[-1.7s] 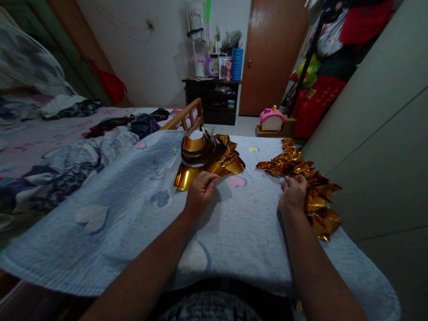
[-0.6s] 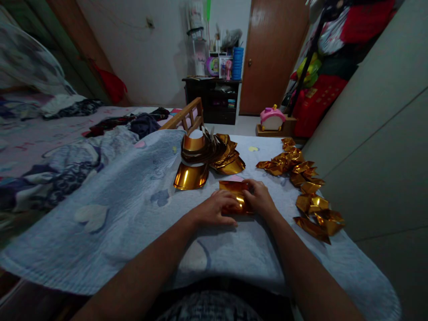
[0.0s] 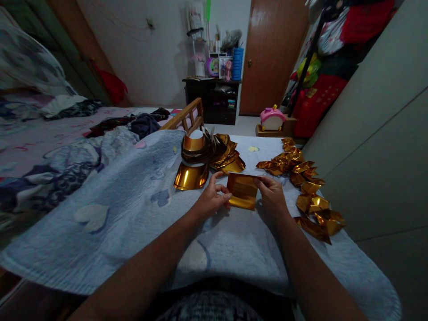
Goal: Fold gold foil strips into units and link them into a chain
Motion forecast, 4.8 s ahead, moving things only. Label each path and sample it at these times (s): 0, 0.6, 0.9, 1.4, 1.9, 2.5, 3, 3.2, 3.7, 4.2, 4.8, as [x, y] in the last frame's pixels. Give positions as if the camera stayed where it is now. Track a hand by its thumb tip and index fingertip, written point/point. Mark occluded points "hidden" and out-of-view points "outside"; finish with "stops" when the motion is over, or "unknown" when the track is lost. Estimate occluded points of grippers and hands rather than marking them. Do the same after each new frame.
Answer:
gold foil sheet with white back: [242, 191] [240, 188] [236, 194] [232, 197] [231, 201] [232, 207] [235, 197] [235, 200] stops
left hand: [234, 195]/[226, 177] [228, 194]/[228, 177] [223, 183]/[227, 177] [229, 196]/[227, 180] [224, 191]/[228, 185] [223, 198]/[233, 194] [231, 193]/[230, 201] [231, 195]/[229, 202] [226, 196]/[226, 196] [227, 196]/[229, 191] [228, 199]/[233, 192]
right hand: [254, 179]/[250, 181] [251, 186]/[249, 183] [248, 195]/[244, 193] [245, 208]/[234, 193] [244, 211]/[233, 202] [245, 205]/[236, 206] [246, 200]/[243, 202] [245, 198]/[244, 199] [244, 196]/[244, 195] [244, 198]/[241, 186] [243, 198]/[241, 184]

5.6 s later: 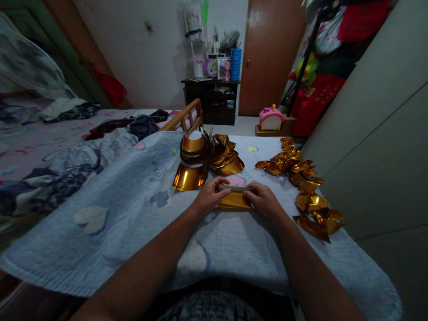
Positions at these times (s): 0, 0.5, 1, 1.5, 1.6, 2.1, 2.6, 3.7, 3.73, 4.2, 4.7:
left hand: [232, 191]/[229, 186] [230, 187]/[226, 190] [231, 190]/[228, 190] [229, 188]/[226, 189] [228, 187]/[225, 189] [227, 185]/[224, 187] [227, 186]/[224, 187] [227, 186]/[225, 188] [227, 186]/[225, 188] [228, 192]/[229, 191] [227, 197]/[229, 197]

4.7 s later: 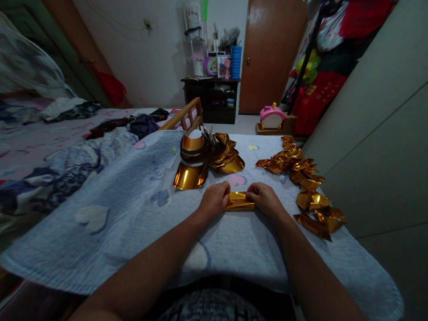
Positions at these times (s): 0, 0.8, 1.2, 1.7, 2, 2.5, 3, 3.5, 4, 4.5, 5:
left hand: [228, 196]/[230, 196] [232, 198]/[234, 201] [238, 204]/[240, 196] [237, 205]/[238, 197] [237, 205]/[236, 198] [233, 211]/[239, 196] [229, 211]/[238, 197] [227, 211]/[237, 197] [227, 211]/[236, 197] [225, 212]/[236, 198] [225, 219]/[236, 198]
right hand: [248, 195]/[247, 197] [249, 195]/[247, 197] [249, 194]/[247, 197] [244, 193]/[237, 190] [240, 197]/[235, 195] [240, 199]/[237, 196] [234, 204]/[237, 200] [229, 206]/[237, 199] [242, 209]/[247, 197] [253, 211]/[249, 198] [250, 204]/[249, 197]

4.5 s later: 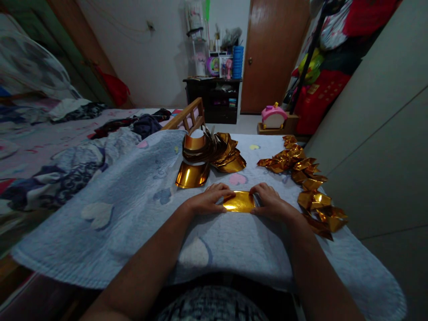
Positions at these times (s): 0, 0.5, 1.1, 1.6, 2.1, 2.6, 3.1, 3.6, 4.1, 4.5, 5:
gold foil sheet with white back: [239, 202] [239, 202] [235, 201] [235, 196] [236, 191] [236, 185] [238, 191] [237, 194] stops
left hand: [227, 211]/[238, 197] [227, 217]/[237, 197] [229, 215]/[237, 198] [231, 205]/[236, 202] [230, 194]/[237, 194] [231, 193]/[236, 189] [231, 198]/[236, 196] [230, 199]/[234, 200] [231, 201]/[233, 202] [231, 201]/[230, 203] [230, 203]/[229, 205]
right hand: [254, 210]/[250, 197] [251, 203]/[250, 196] [238, 212]/[239, 205] [241, 202]/[242, 205] [247, 196]/[240, 197] [249, 193]/[239, 190] [247, 196]/[242, 196] [243, 201]/[242, 200] [242, 201]/[239, 205] stops

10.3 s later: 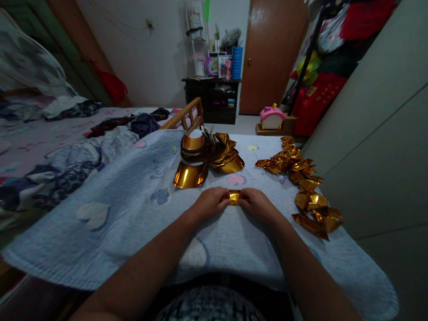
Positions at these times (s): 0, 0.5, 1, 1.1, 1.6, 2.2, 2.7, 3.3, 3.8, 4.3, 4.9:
left hand: [228, 202]/[229, 201] [227, 202]/[227, 202] [227, 202]/[225, 204] [225, 201]/[226, 204] [224, 201]/[225, 202] [226, 201]/[228, 200] [232, 208]/[234, 207] [233, 212]/[235, 211] [221, 215]/[224, 214] stops
right hand: [240, 200]/[239, 203] [242, 202]/[240, 204] [243, 200]/[241, 204] [244, 200]/[241, 204] [244, 201]/[242, 204] [244, 201]/[243, 203] [248, 201]/[246, 199] [241, 197]/[238, 198] [236, 199]/[235, 199] [229, 201]/[232, 192] [247, 203]/[245, 180]

